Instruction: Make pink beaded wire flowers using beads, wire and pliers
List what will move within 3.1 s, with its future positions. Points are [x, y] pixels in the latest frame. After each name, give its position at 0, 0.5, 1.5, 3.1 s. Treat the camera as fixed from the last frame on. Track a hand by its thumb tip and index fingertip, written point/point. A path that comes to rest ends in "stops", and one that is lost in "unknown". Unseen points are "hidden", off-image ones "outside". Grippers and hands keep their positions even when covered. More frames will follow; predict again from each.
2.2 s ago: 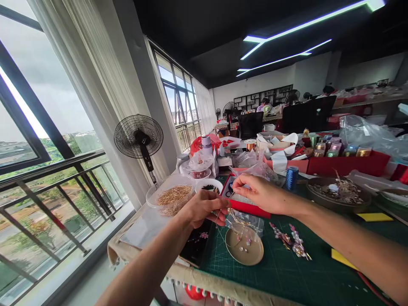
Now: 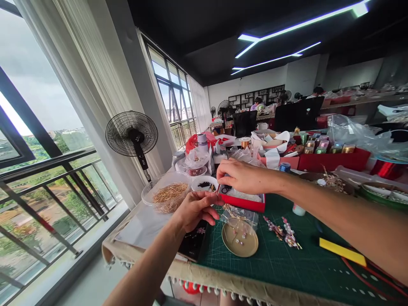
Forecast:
thin wire sprig with pink beads: [228, 214] [229, 210] [232, 215] [274, 235]
left hand: [221, 196]/[221, 199] [221, 201]/[220, 205] [229, 208]/[226, 201] [270, 236]/[267, 239]
right hand: [218, 179]/[221, 184] [223, 178]/[224, 182] [230, 183]/[230, 189] [310, 251]/[308, 256]

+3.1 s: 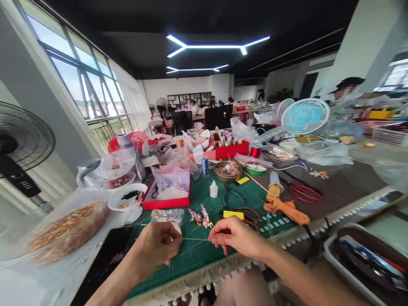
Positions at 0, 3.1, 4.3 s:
thin wire sprig with pink beads: [185, 239] hidden [187, 249]
right hand: [210, 240]/[211, 244] [244, 262]/[234, 244] [253, 265]/[235, 245]

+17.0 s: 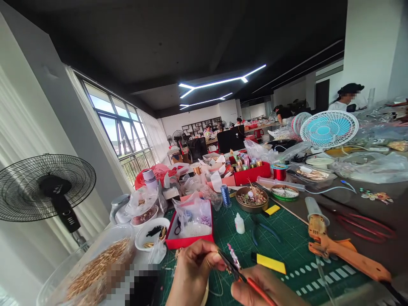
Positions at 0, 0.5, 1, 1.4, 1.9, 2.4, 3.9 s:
thin wire sprig with pink beads: [217, 270] [207, 259] [204, 254] [207, 251] [205, 268] [206, 270] [210, 273]
red-handled scissors: [245, 280] [244, 238] [229, 234] [230, 248] [231, 248] hidden [225, 247]
left hand: [228, 255]/[223, 260] [216, 230]/[215, 237] [216, 219]/[215, 227] [209, 218]/[209, 223] [207, 235]/[208, 235] [205, 261]/[200, 237] [211, 258]/[202, 239]
right hand: [227, 291]/[255, 299] [225, 245]/[231, 235] [204, 247]/[209, 231] [208, 263]/[223, 250] [211, 252]/[226, 251] unknown

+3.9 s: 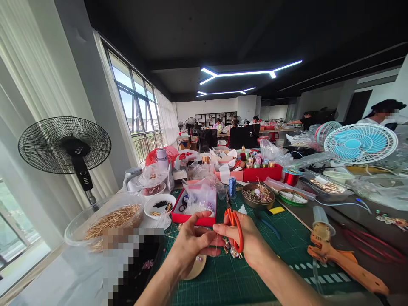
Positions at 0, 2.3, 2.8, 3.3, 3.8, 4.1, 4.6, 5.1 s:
thin wire sprig with pink beads: [215, 242] [206, 234] [214, 231] stops
left hand: [220, 230]/[209, 215] [213, 215]/[191, 186] [215, 215]/[197, 184] [215, 215]/[196, 187] [214, 216]/[196, 189] stops

